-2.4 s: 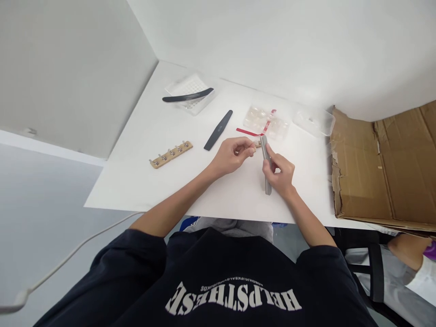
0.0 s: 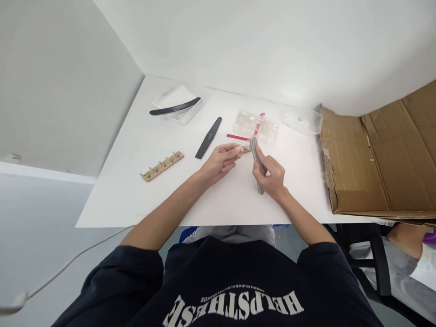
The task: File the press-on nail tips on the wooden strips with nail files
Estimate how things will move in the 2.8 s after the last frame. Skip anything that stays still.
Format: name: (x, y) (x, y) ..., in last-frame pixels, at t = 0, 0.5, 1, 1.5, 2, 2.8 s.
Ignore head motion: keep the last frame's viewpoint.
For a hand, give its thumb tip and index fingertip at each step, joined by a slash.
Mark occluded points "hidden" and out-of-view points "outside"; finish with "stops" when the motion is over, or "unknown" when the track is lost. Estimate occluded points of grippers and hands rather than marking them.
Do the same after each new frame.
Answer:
small press-on nail tip: (241, 149) (241, 152) (248, 159) (249, 166) (250, 156) hidden
left hand: (247, 150)/(240, 155) (247, 152)/(240, 158) (253, 160)/(248, 163) (254, 166)/(253, 169) (250, 158)/(246, 159) (249, 161)/(252, 160)
right hand: (254, 166)/(248, 148) (258, 165)/(252, 147) (260, 156)/(260, 140) (248, 172)/(249, 167) (254, 159)/(252, 157) (252, 158)/(251, 161)

